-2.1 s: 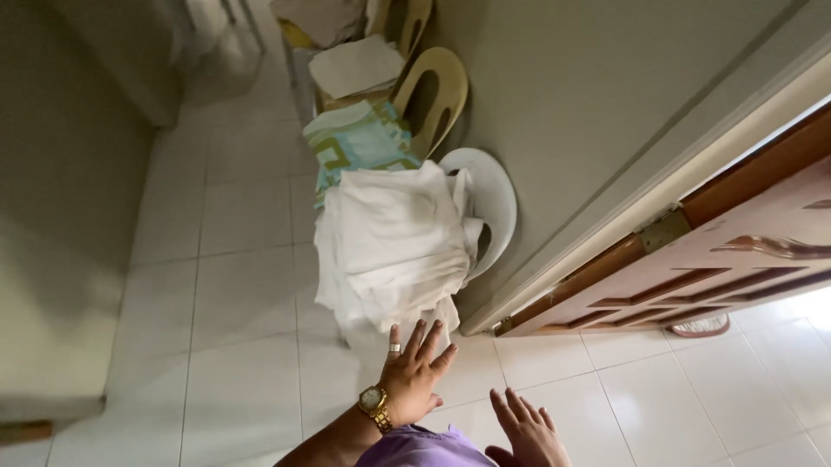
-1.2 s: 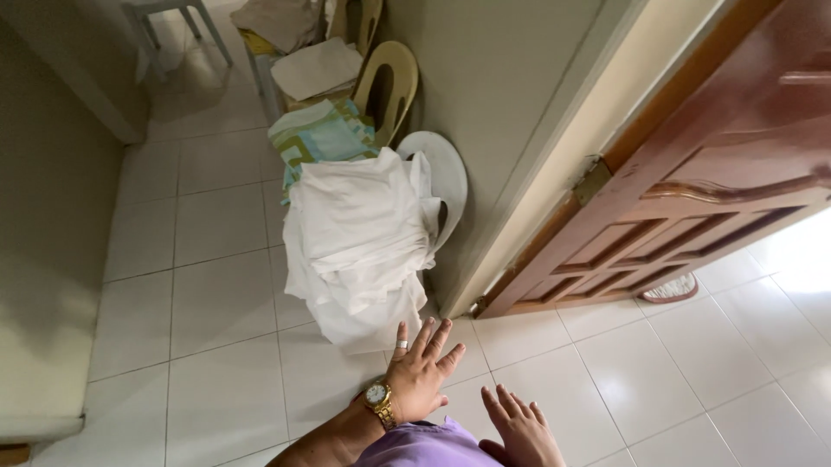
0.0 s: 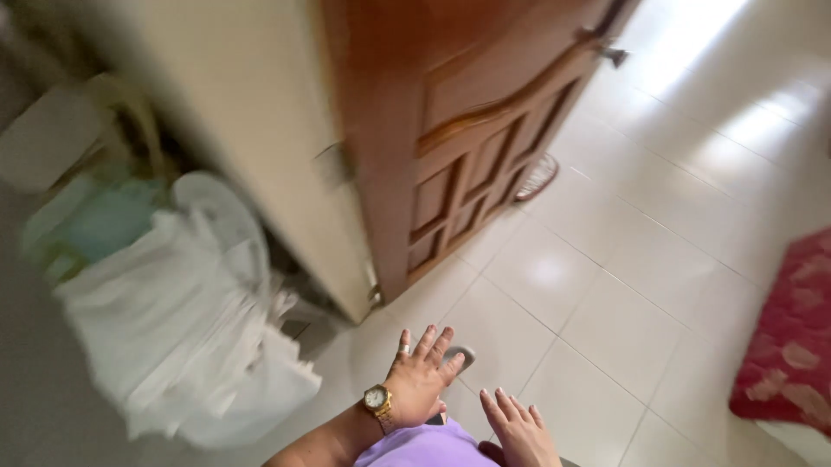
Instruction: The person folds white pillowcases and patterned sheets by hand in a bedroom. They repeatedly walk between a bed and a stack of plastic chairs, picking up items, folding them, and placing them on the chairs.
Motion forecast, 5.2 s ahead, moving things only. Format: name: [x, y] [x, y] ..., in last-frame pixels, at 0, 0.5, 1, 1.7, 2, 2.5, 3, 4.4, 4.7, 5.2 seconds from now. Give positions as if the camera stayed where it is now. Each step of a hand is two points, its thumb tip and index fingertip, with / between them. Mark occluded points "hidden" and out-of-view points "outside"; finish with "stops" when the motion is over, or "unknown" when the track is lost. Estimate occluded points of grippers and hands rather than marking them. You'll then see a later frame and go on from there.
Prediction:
left hand: [441, 405]/[459, 352] [519, 306]/[543, 268] [528, 295]/[510, 251] [375, 414]/[340, 405] [354, 438]/[319, 426] [359, 437]/[322, 421] [375, 426]/[340, 406] [616, 255]/[626, 228] [701, 204]/[713, 182] [712, 131]/[716, 110]
right hand: [482, 445]/[488, 390] [537, 376]/[554, 327] [589, 312]/[566, 267] [509, 280]/[506, 264] [487, 324]/[484, 306] [484, 330]/[479, 307] [498, 326]/[492, 303] [690, 295]/[697, 276] [738, 259]/[753, 241] [798, 164]/[807, 146]

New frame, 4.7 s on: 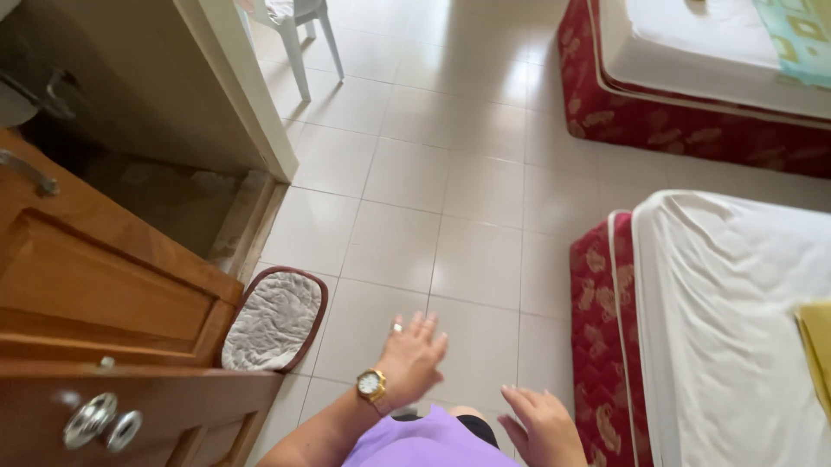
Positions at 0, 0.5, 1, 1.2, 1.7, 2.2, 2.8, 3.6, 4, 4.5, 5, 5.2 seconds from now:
pale pink patterned cloth: [278, 8] [278, 8] [278, 8] [278, 8] [278, 8] [278, 8] [278, 8] [248, 298] [233, 294] [331, 275] [342, 312] [344, 310]
white plastic chair: [299, 23] [299, 23] [299, 23] [299, 23] [299, 23] [299, 23] [299, 23] [299, 23] [299, 23] [299, 23] [299, 23] [202, 260]
left hand: [435, 379]/[438, 337] [419, 255]/[414, 224] [396, 180]/[385, 156] [407, 158]/[398, 135] [323, 203]/[300, 184] [252, 290]/[228, 288] [215, 339]/[205, 355] [162, 361]/[154, 381] [207, 272]/[175, 308] [306, 265]/[301, 309] [325, 294]/[317, 337] [325, 302]/[318, 343]
right hand: [502, 421]/[505, 390] [509, 251]/[507, 227] [468, 183]/[464, 164] [482, 174]/[479, 158] [389, 160]/[377, 144] [294, 226]/[278, 221] [242, 224]/[236, 230] [204, 252]/[201, 243] [184, 275]/[189, 283] [216, 237]/[214, 250] [284, 282]/[268, 307] [287, 283]/[281, 307]

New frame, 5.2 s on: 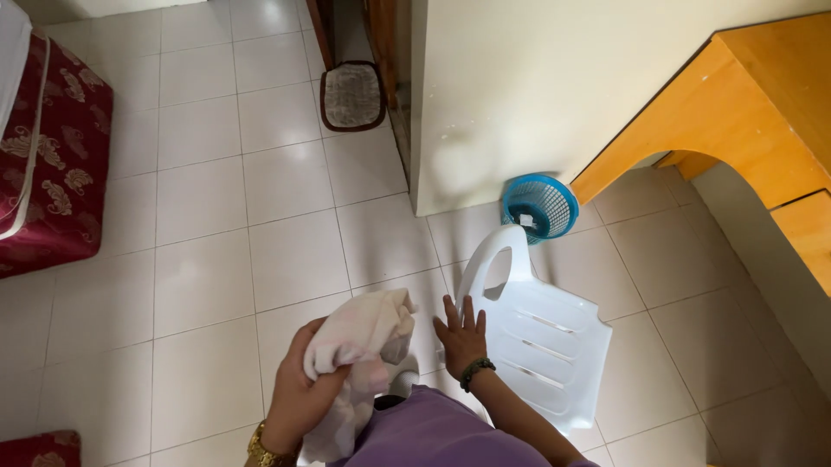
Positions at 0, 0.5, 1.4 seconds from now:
pale pink patterned cloth: [356, 357] [397, 310] [382, 348]
white plastic chair: [526, 331] [537, 264] [604, 252]
left hand: [343, 369]/[330, 321] [391, 327]/[381, 287] [380, 374]/[371, 323]
right hand: [447, 345]/[437, 319] [488, 306]/[481, 299] [500, 289]/[498, 246]

